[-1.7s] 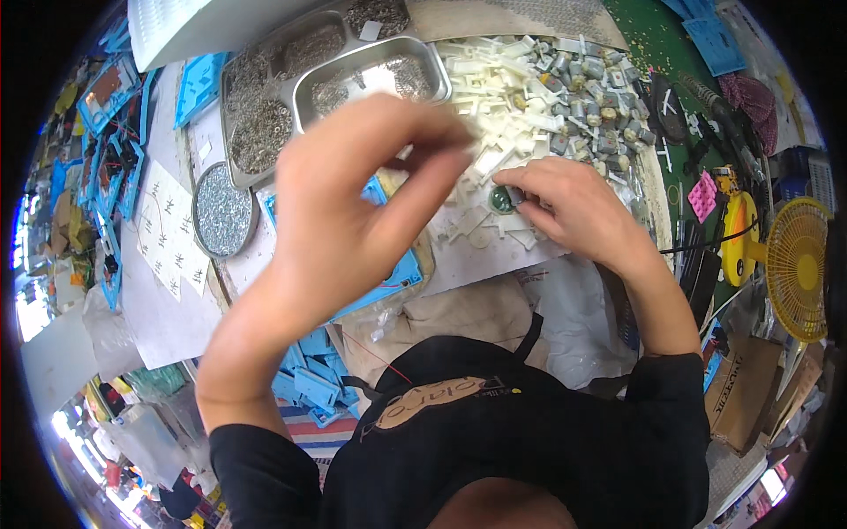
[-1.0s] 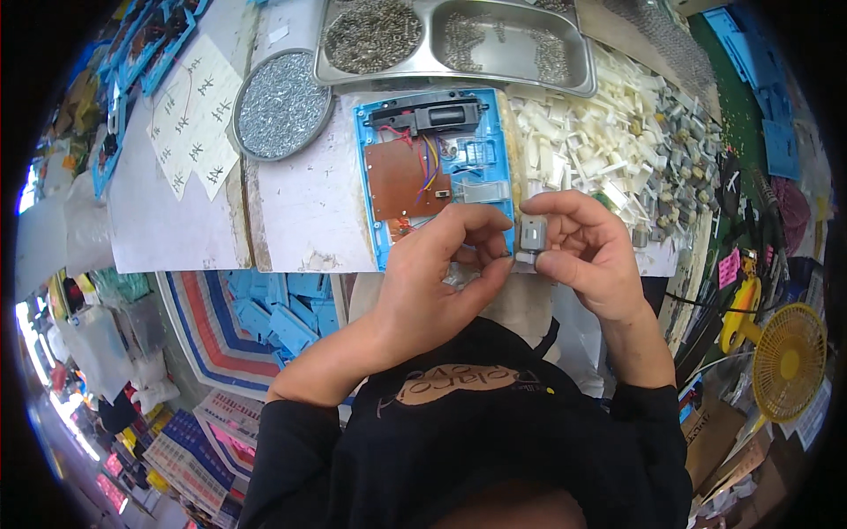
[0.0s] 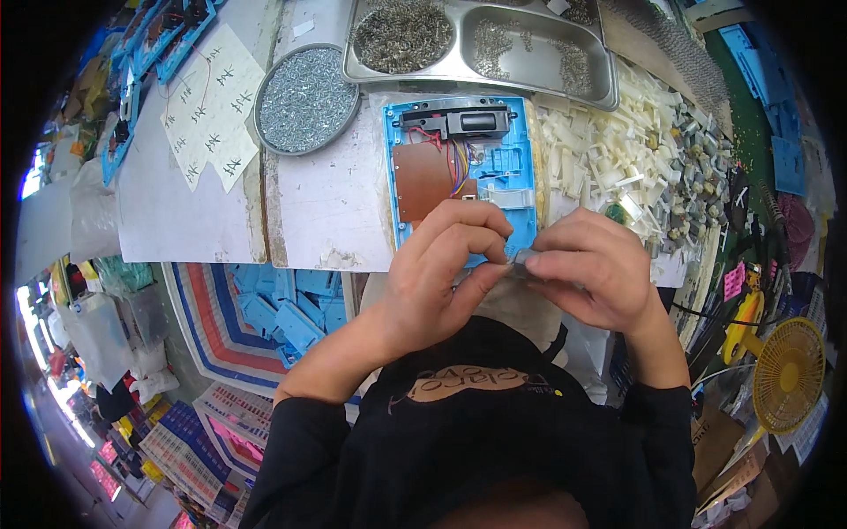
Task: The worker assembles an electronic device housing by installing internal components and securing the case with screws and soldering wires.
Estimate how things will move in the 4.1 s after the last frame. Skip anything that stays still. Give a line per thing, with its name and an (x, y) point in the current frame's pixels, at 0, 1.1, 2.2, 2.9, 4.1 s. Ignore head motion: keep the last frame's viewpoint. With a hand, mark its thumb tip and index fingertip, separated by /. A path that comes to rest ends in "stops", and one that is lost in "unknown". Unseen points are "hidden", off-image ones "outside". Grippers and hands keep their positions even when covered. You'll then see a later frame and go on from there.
small silver motor: (525, 259) (514, 159) hidden hidden hidden
left hand: (500, 268)/(502, 252) (437, 188)/(448, 166) (437, 187)/(444, 171) (450, 174)/(455, 151) (492, 152)/(502, 141)
right hand: (535, 281)/(532, 257) (532, 174)/(531, 147) (470, 159)/(468, 151) (504, 154)/(504, 144) (528, 161)/(527, 144)

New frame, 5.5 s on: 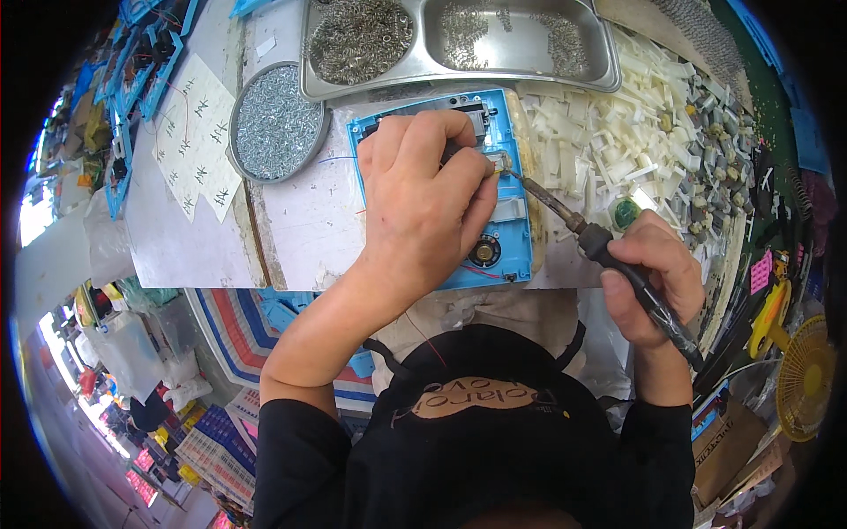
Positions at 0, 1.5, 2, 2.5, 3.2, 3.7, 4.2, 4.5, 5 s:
black soldering iron: (611, 259) (614, 242) (601, 242) (600, 240) (618, 241) (619, 243) (616, 244) (617, 245) (626, 244)
left hand: (481, 182)/(480, 173) (478, 168)/(487, 156) (475, 167)/(486, 155) (473, 168)/(483, 158) (474, 166)/(484, 157) (472, 169)/(484, 157) (478, 170)/(489, 152) (473, 187)/(484, 168) (442, 175)/(440, 132)
right hand: (597, 269)/(615, 243) (597, 253)/(615, 224) (586, 248)/(602, 223) (588, 251)/(602, 222) (604, 252)/(623, 226) (605, 255)/(625, 231) (602, 255)/(621, 229) (603, 257)/(623, 232) (614, 256)/(634, 230)

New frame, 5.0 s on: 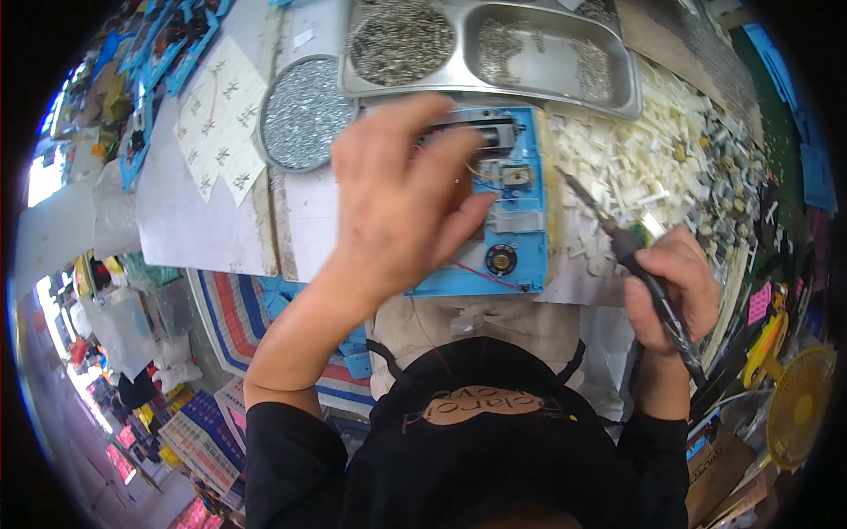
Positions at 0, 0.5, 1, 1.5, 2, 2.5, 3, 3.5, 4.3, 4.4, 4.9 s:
black soldering iron: (635, 262) (645, 250) (642, 223) (521, 130) (596, 183) (572, 242) (569, 238) (573, 241) (575, 241) (569, 236) (565, 233)
left hand: (467, 182)/(472, 140) (406, 195)/(406, 181) (462, 165)/(460, 154) (458, 171)/(459, 157) (464, 172)/(450, 168) (460, 173)/(445, 172) (460, 172)/(442, 172) (457, 172)/(442, 171) (458, 169)/(442, 166) (461, 168)/(444, 167) (463, 171)/(448, 173)
right hand: (623, 273)/(644, 249) (635, 269)/(659, 245) (626, 252)/(652, 204) (485, 156)/(481, 94) (565, 205)/(588, 164) (553, 253)/(565, 227) (549, 246)/(562, 223) (554, 252)/(565, 231) (559, 249)/(566, 228) (554, 242)/(557, 223) (553, 238)/(557, 221)

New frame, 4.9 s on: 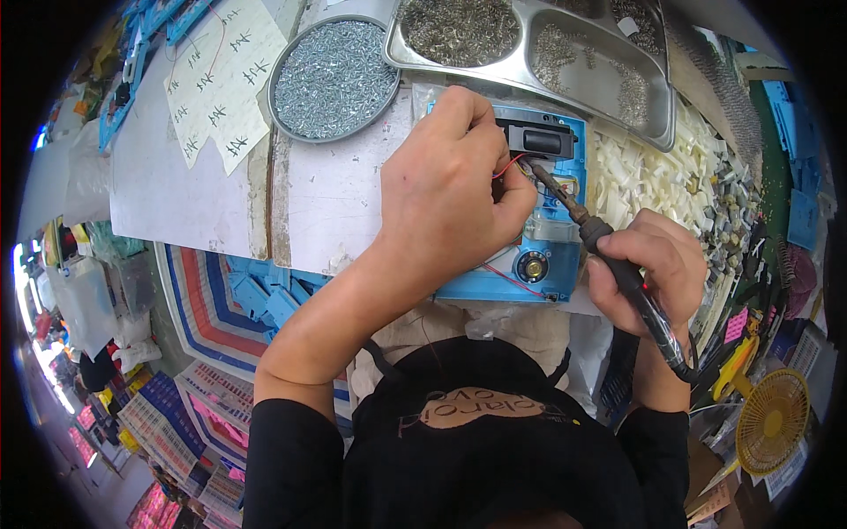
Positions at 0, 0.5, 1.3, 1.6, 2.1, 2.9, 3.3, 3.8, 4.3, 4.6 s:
black soldering iron: (609, 251) (610, 253) (688, 288) (685, 292) (617, 199) (636, 237) (643, 317) (626, 309) (647, 314) (638, 316)
left hand: (507, 171)/(492, 170) (504, 168)/(491, 164) (539, 239)/(544, 213) (544, 230)/(563, 209) (529, 215)/(531, 205) (531, 215)/(535, 205) (514, 245)/(526, 237) stops
right hand: (591, 253)/(608, 240) (592, 254)/(607, 240) (665, 294)/(694, 281) (664, 299)/(696, 286) (582, 223)/(608, 169) (594, 245)/(634, 210) (636, 328)/(646, 313) (614, 318)/(623, 303) (640, 324)/(649, 303) (631, 328)/(642, 308)

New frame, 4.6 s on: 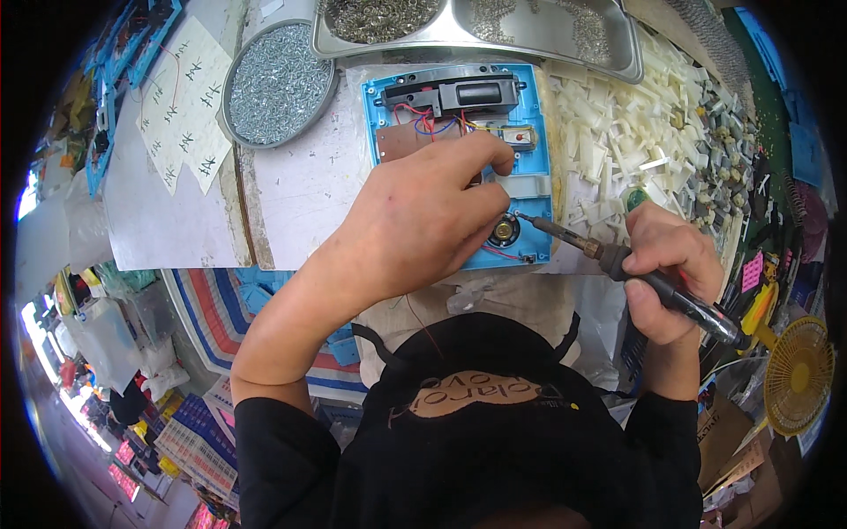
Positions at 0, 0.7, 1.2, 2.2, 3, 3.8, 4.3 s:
black soldering iron: (630, 270) (617, 268) (619, 277) (728, 289) hidden hidden hidden
left hand: (484, 213)/(493, 206) (478, 231)/(488, 217) (480, 229)/(489, 214) (457, 220)/(490, 198) (437, 198)/(455, 174) (459, 220)/(471, 200) (464, 182)/(478, 162)
right hand: (625, 285)/(633, 260) (608, 280)/(613, 260) (611, 285)/(620, 270) (734, 310)/(743, 288) (788, 248)/(775, 229) (504, 242)/(518, 232) (527, 145)/(559, 144)

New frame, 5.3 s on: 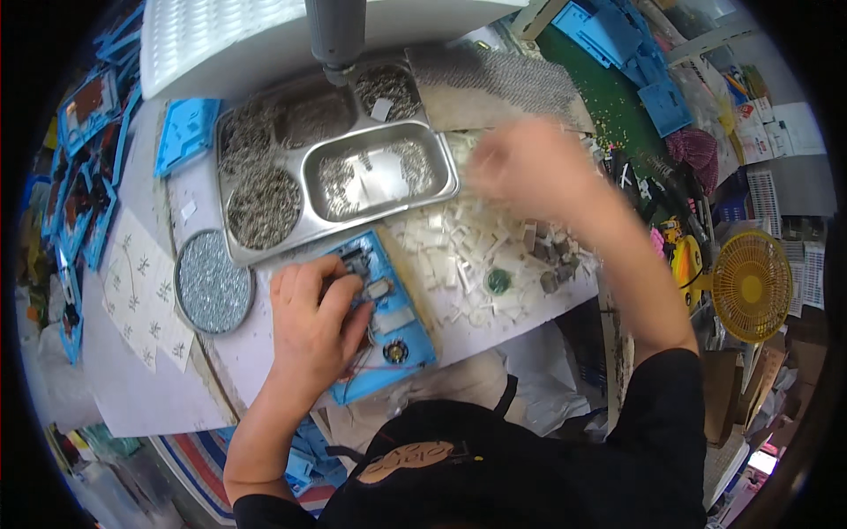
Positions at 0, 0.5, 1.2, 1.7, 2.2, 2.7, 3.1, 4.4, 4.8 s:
blue plastic housing cover: hidden (649, 49) (568, 144) (369, 305) (384, 300) (361, 317) stops
left hand: (368, 308)/(366, 287) (371, 305)/(375, 287) (353, 303)/(334, 236) (348, 337)/(294, 281) (356, 332)/(311, 272) (341, 347)/(297, 297) (340, 350)/(295, 311) (219, 283)/(214, 285) (285, 318)/(282, 318)
right hand: (499, 168)/(509, 159) (644, 59)/(647, 70) (616, 232)/(607, 195) (444, 338)/(431, 286) (460, 339)/(448, 288) (439, 336)/(412, 289) (441, 359)/(412, 303) (222, 245)/(227, 234) (366, 222)/(369, 210)

